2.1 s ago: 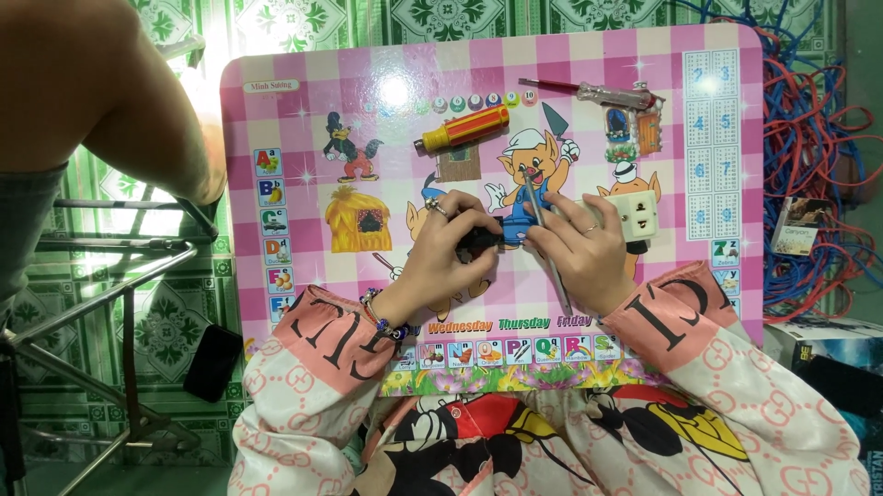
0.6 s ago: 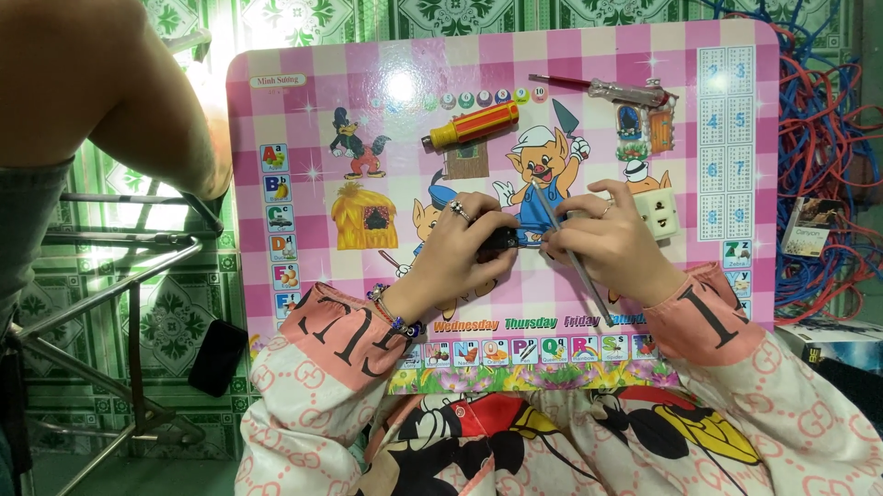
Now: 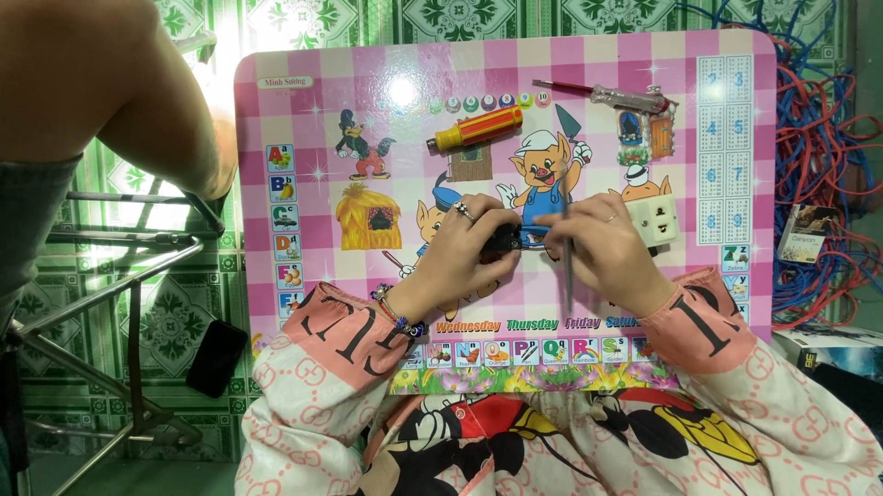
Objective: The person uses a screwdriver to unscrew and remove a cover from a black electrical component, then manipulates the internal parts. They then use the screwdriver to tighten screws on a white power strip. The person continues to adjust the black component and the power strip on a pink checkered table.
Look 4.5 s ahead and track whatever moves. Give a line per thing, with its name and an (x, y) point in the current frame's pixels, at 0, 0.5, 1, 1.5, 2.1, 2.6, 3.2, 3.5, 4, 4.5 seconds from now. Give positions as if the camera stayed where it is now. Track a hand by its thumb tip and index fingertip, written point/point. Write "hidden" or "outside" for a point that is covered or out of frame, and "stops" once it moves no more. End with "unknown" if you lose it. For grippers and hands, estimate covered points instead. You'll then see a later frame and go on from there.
metal screwdriver shaft: (567, 252) (600, 204) (543, 213) (531, 212) (517, 217) (520, 199) (537, 220) (535, 232) (526, 219) (524, 214)
left hand: (515, 251)/(519, 219) (514, 252)/(519, 215) (519, 251)/(521, 210) (519, 222)/(525, 211) (520, 222)/(521, 217) (515, 220)/(525, 185) (514, 225)/(527, 203) (517, 229)/(527, 214) (518, 224)/(531, 208) (515, 224)/(531, 202)
right hand: (548, 231)/(554, 240) (550, 216)/(541, 228) (515, 217)/(529, 215) (544, 228)/(546, 210) (536, 224)/(540, 223) stops

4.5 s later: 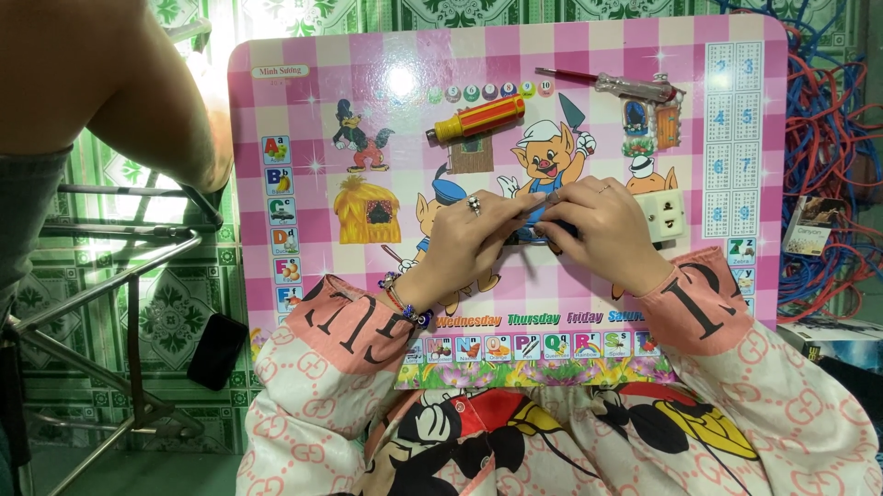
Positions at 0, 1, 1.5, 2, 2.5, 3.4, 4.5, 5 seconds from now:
metal screwdriver shaft: (528, 209) (523, 209) (524, 210) (529, 215) (546, 225) (523, 212) (516, 209) (524, 212)
left hand: (519, 219)/(535, 197) (519, 219)/(533, 190) (519, 219)/(536, 198) (520, 220)/(541, 197) (522, 223)/(534, 215) (512, 217)/(529, 207) stops

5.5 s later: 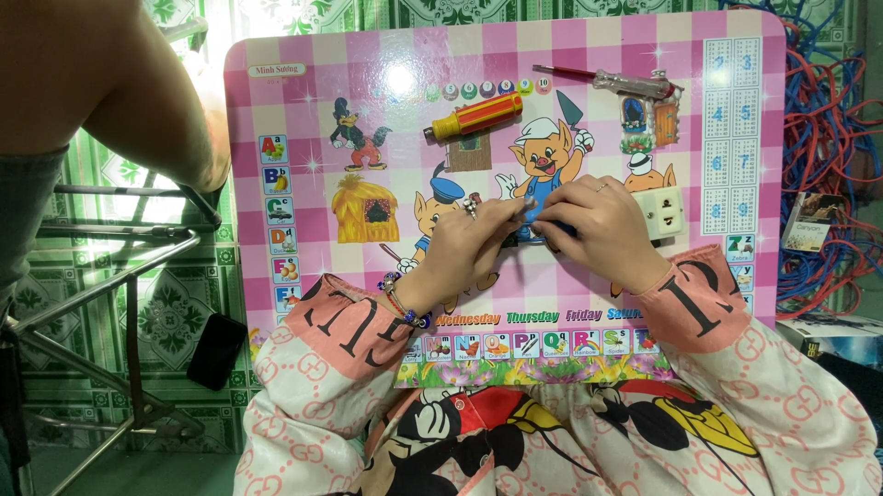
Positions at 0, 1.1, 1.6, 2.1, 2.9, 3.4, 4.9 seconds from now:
metal screwdriver shaft: (520, 212) (540, 225) (530, 232) (523, 211) (523, 206) (485, 191) (508, 194)

